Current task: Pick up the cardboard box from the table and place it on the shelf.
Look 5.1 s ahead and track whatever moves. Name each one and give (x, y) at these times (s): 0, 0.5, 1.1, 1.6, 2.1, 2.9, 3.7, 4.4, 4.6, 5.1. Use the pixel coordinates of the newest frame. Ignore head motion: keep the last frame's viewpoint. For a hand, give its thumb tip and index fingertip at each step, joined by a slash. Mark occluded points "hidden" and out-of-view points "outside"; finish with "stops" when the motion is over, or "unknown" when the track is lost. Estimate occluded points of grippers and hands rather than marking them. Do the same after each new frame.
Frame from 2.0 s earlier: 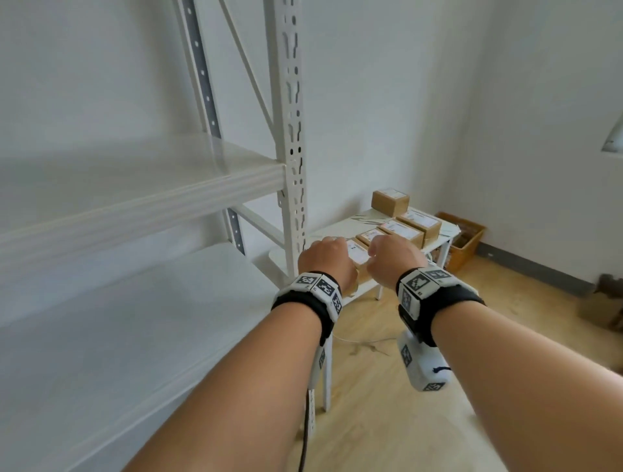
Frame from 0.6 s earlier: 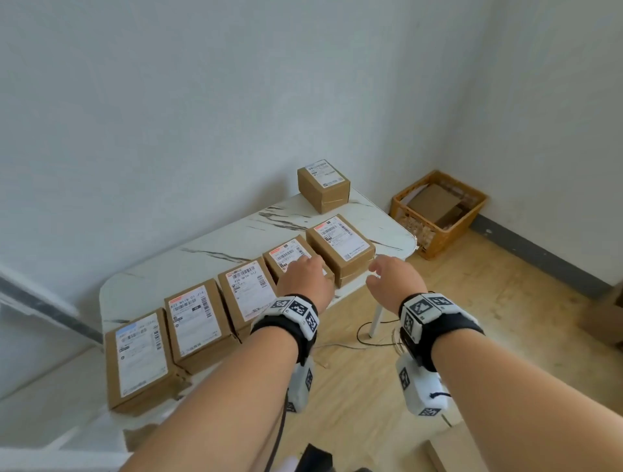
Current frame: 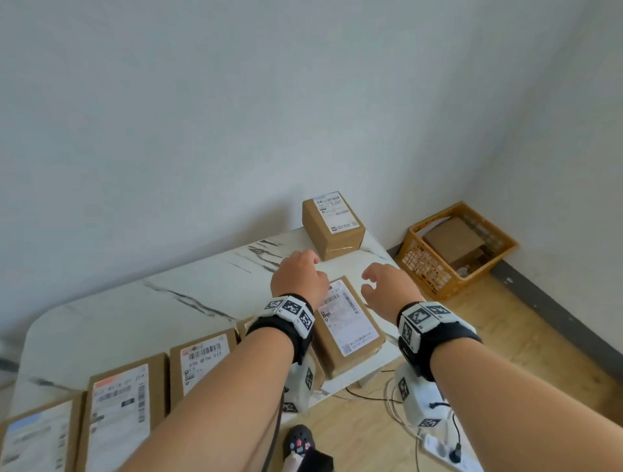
cardboard box with blue-marked white label: (333, 225) (333, 225) (331, 221) (291, 218) (170, 307) hidden hidden hidden hidden hidden
left hand: (317, 268)/(317, 258) (323, 233)/(313, 228) (327, 231)/(327, 234) (281, 205)/(271, 222) (127, 324)/(106, 322) unknown
right hand: (365, 282)/(363, 274) (359, 232)/(359, 221) (350, 225)/(354, 222) (316, 195)/(324, 201) (161, 267)/(177, 269) unknown

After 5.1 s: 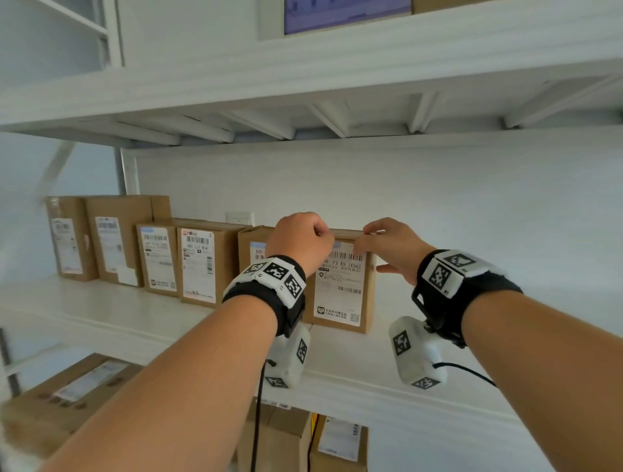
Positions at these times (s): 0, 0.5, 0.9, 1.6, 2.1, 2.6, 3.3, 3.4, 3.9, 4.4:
cardboard box with blue-marked white label: (341, 280) (327, 263) stops
left hand: (323, 227)/(330, 232) (404, 232)/(405, 216) outside unknown
right hand: (354, 246)/(361, 232) (462, 257)/(463, 233) outside unknown

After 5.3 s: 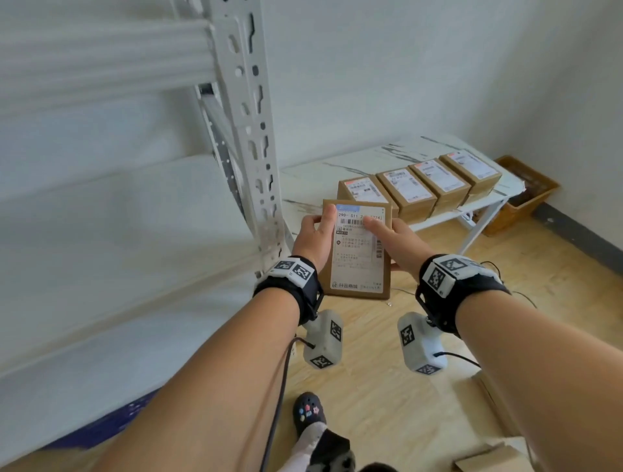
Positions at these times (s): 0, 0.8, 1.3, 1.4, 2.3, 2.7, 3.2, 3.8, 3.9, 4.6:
cardboard box with blue-marked white label: (357, 249) (97, 267) outside outside outside outside outside stops
left hand: (336, 196)/(334, 224) outside unknown
right hand: (360, 216)/(370, 226) outside/(69, 231) unknown

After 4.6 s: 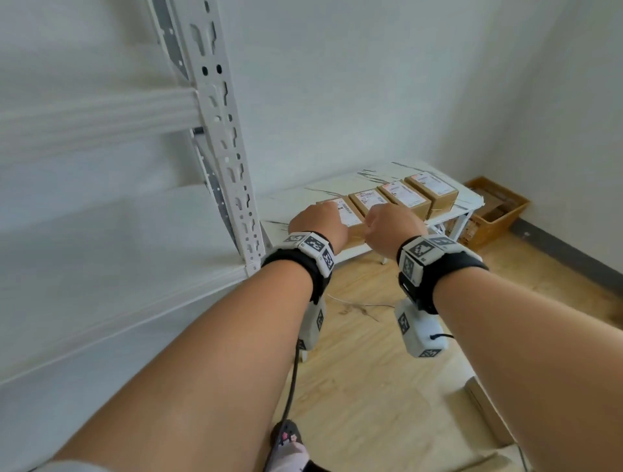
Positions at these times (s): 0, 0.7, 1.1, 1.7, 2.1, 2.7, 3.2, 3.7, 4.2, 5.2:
cardboard box with red-marked white label: (346, 218) (346, 218) (339, 225) (333, 233) (329, 227) (332, 225) (338, 259) (277, 282) (74, 269) outside
left hand: (334, 219)/(334, 220) (331, 196)/(328, 197) (328, 210)/(313, 209) (325, 214)/(325, 221) (324, 198)/(308, 216) (323, 188)/(318, 213) (331, 224)/(324, 247) (257, 246)/(253, 270) outside outside
right hand: (373, 226)/(369, 225) (374, 200)/(371, 202) (358, 208)/(360, 211) (346, 214)/(348, 214) (340, 199)/(347, 204) (339, 187)/(340, 207) (351, 222)/(351, 238) (280, 247)/(294, 248) (6, 230)/(83, 223) outside

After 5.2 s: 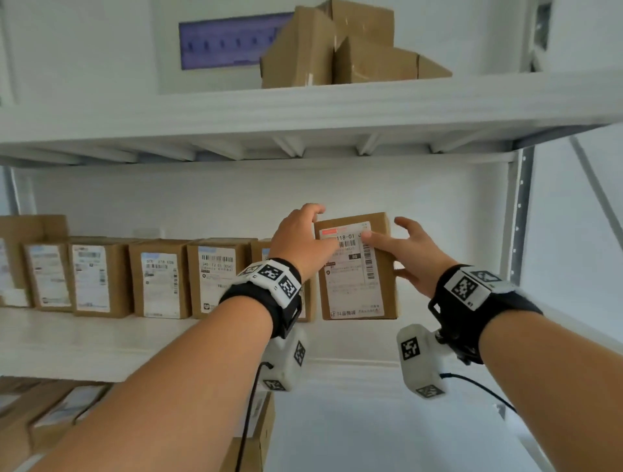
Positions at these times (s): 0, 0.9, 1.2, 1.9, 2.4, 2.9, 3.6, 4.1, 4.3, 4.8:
cardboard box with red-marked white label: (356, 268) (346, 277) (344, 270) stops
left hand: (333, 238)/(325, 206) (324, 260)/(322, 237) (344, 274)/(346, 247) (573, 426)/(555, 389) outside outside outside outside outside outside
right hand: (362, 236)/(393, 221) (368, 268)/(384, 243) (391, 282)/(402, 250) outside outside outside outside outside outside outside

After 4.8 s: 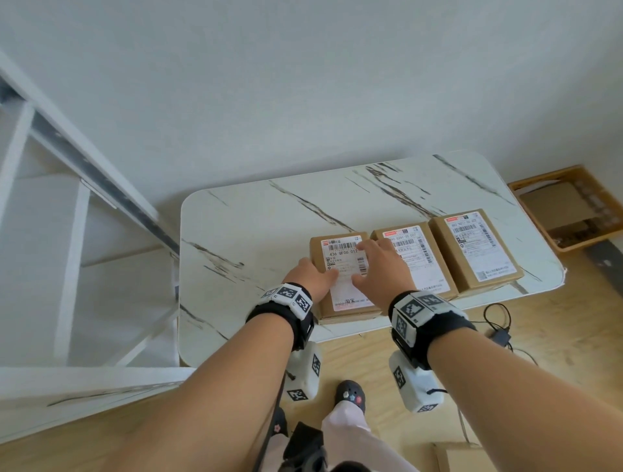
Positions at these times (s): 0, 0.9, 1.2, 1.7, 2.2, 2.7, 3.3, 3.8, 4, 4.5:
cardboard box with orange-logo white label: (345, 274) (307, 296) (296, 316) (275, 411) outside hidden hidden hidden hidden hidden
left hand: (333, 269)/(319, 268) (292, 272)/(270, 263) (276, 292)/(265, 281) (234, 428)/(241, 369) outside unknown
right hand: (354, 276)/(358, 244) (314, 267)/(330, 271) (305, 289)/(322, 289) (278, 412)/(305, 390) outside unknown

